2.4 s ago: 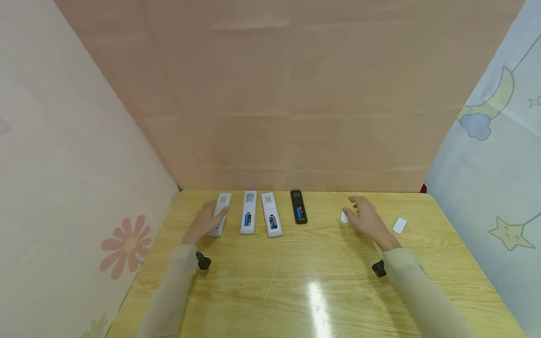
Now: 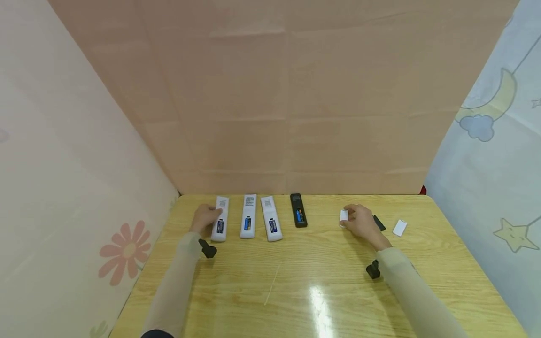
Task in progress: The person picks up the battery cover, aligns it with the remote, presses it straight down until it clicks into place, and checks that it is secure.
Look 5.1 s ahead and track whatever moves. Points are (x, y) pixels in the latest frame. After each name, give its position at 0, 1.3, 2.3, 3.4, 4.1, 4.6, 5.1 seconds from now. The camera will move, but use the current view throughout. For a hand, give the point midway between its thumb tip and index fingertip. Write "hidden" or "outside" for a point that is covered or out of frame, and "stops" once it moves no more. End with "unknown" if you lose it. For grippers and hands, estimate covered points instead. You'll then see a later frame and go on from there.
white remote control: (221, 219) (218, 221) (223, 224) (229, 224) (232, 227) (236, 228) (243, 229)
white battery cover: (344, 217) (342, 219) (340, 222) (330, 222) (326, 224) (320, 228) (316, 230)
left hand: (220, 212) (216, 214) (221, 214) (226, 215) (229, 216) (234, 217) (241, 219)
right hand: (347, 216) (350, 215) (348, 217) (339, 218) (335, 221) (328, 223) (324, 225)

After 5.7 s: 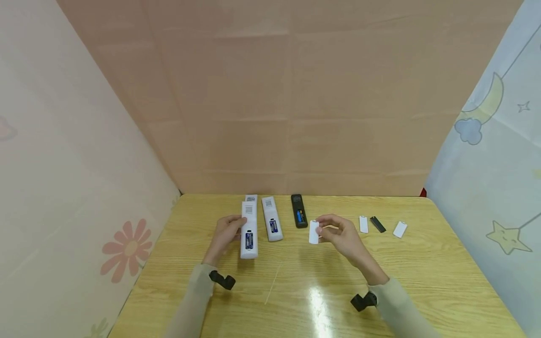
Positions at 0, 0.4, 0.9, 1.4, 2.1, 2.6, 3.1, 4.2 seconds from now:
white remote control: (249, 230) (253, 231) (256, 232) (263, 231) (272, 233) (277, 234) (282, 234) (290, 237)
white battery cover: (314, 232) (312, 233) (310, 233) (307, 236) (304, 238) (303, 238) (300, 238) (296, 243)
left hand: (248, 219) (251, 220) (255, 221) (263, 221) (271, 222) (277, 222) (281, 223) (289, 225)
right hand: (321, 227) (319, 228) (318, 229) (314, 231) (310, 233) (310, 233) (306, 233) (302, 236)

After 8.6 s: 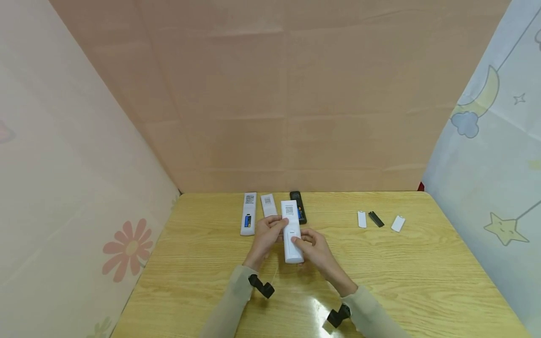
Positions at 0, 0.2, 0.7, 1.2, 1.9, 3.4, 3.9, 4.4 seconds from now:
white remote control: (292, 231) (292, 231) (292, 231) (292, 230) (292, 230) (274, 226) (267, 224) (257, 219)
white battery cover: (292, 244) (293, 244) (293, 244) (292, 243) (293, 243) (274, 238) (267, 236) (258, 230)
left hand: (290, 220) (290, 220) (290, 219) (290, 218) (290, 219) (270, 216) (262, 215) (253, 211)
right hand: (298, 238) (298, 238) (298, 238) (298, 238) (297, 238) (283, 241) (276, 240) (266, 235)

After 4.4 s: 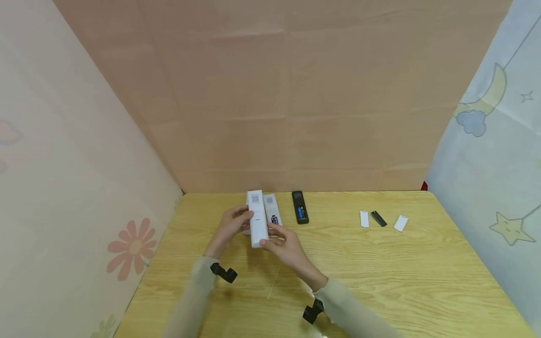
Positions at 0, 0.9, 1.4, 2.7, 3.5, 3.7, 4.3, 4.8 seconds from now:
white remote control: (258, 219) (241, 210) (234, 207) (226, 210) (226, 215) (226, 216) stops
white battery cover: (259, 230) (242, 221) (234, 217) (225, 219) (225, 224) stops
left hand: (255, 211) (237, 203) (230, 200) (223, 205) (223, 211) (223, 211) (221, 213) (219, 214)
right hand: (267, 235) (249, 225) (240, 220) (232, 225) (232, 230) (233, 230) (229, 231) (226, 233)

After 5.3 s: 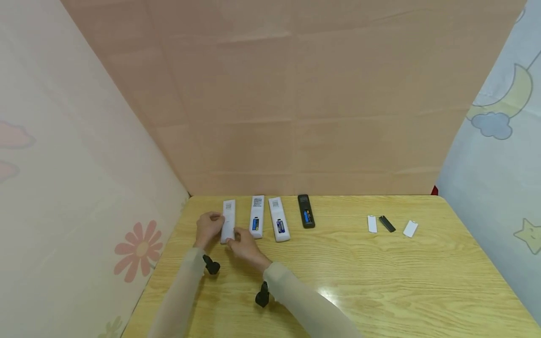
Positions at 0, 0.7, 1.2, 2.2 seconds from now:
left hand: (224, 218) (226, 211) (232, 212) (248, 211)
right hand: (233, 236) (238, 232) (247, 230) (272, 222)

